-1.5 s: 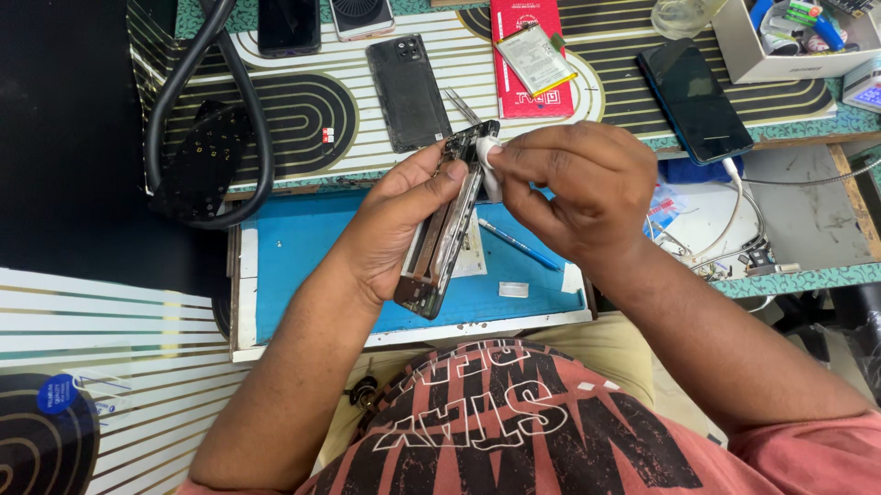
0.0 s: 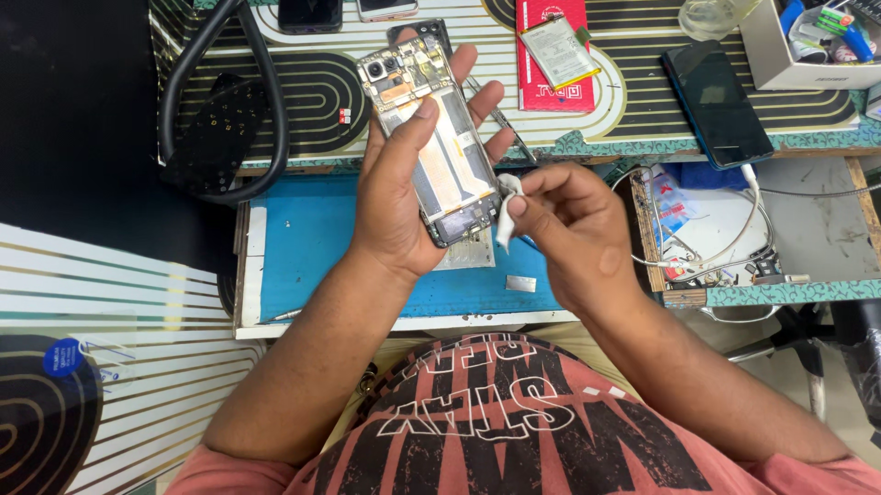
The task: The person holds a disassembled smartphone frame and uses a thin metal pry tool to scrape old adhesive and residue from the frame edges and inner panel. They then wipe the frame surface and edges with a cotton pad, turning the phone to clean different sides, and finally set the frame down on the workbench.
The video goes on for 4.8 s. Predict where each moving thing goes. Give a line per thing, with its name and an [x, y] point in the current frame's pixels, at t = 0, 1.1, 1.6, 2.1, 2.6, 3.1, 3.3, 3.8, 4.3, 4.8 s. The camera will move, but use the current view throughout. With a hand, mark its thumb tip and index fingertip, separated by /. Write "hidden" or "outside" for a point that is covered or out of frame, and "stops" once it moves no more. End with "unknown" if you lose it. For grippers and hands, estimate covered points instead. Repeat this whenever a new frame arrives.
disassembled smartphone frame: [431, 142] [404, 130] [398, 126] [394, 119] [390, 111] [388, 106] [387, 107] [381, 108] [387, 110] [415, 110]
white cotton pad: [508, 209] [492, 192] [485, 200] [486, 196] [482, 198] [476, 204] [470, 209] [486, 191] [511, 180] [444, 215]
left hand: [423, 108]/[415, 40] [409, 93]/[408, 46] [415, 93]/[396, 44] [418, 87]/[404, 40] [419, 82]/[402, 34] [416, 80]/[398, 33] [405, 76]/[392, 30] [372, 70]/[347, 7] [342, 69]/[377, 17] [340, 66]/[420, 49]
right hand: [518, 205]/[522, 193] [510, 205]/[506, 196] [495, 215]/[492, 208] [494, 207]/[496, 204] [489, 204]/[489, 198] [488, 206]/[490, 199] [482, 211]/[485, 200] [500, 193]/[507, 177] [517, 179]/[526, 169] [459, 231]/[458, 217]

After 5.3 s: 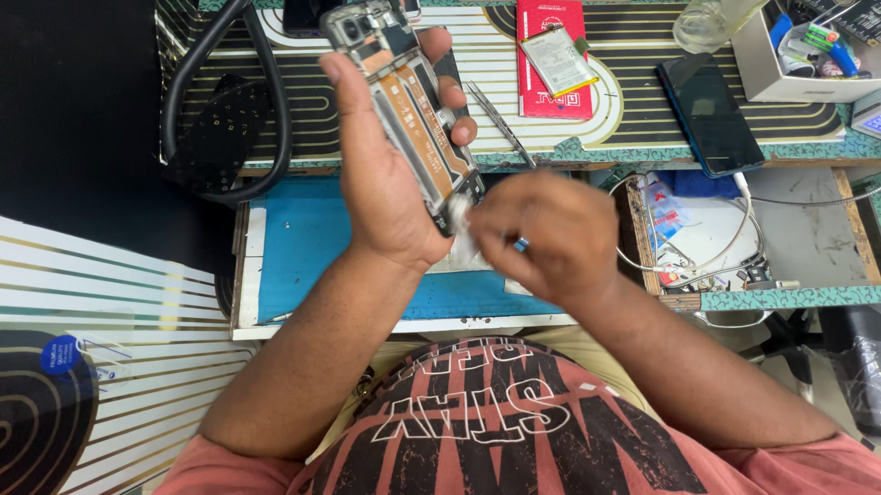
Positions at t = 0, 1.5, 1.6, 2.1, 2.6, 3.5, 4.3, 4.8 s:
disassembled smartphone frame: [405, 115] [410, 131] [406, 131] [401, 128] [408, 126] [370, 110] [380, 122] [450, 171]
white cotton pad: [461, 220] [512, 222] [498, 210] [500, 211] [500, 214] [502, 249] [495, 245] [495, 245]
left hand: [316, 69]/[406, 40] [304, 94]/[420, 49] [305, 102]/[425, 69] [303, 115]/[424, 76] [308, 113]/[434, 78] [255, 73]/[383, 40] [288, 89]/[389, 49] [470, 151]/[405, 70]
right hand: [474, 213]/[477, 202] [523, 217]/[526, 205] [513, 220]/[511, 203] [508, 215]/[506, 203] [509, 215]/[510, 205] [507, 235]/[498, 220] [512, 218]/[514, 227] [509, 205]/[499, 226]

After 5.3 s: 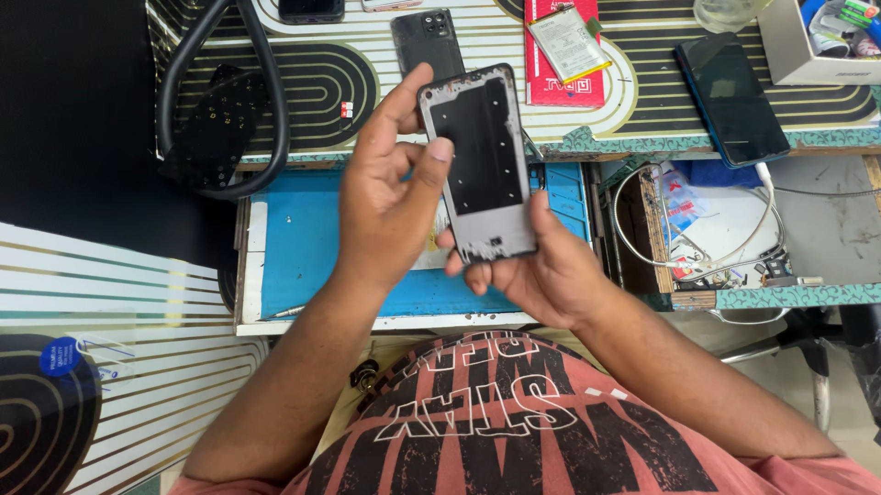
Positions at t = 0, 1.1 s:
disassembled smartphone frame: [479, 164] [437, 121]
left hand: [448, 150]/[421, 79] [388, 136]/[356, 78]
right hand: [547, 190]/[460, 199] [558, 139]/[530, 119]

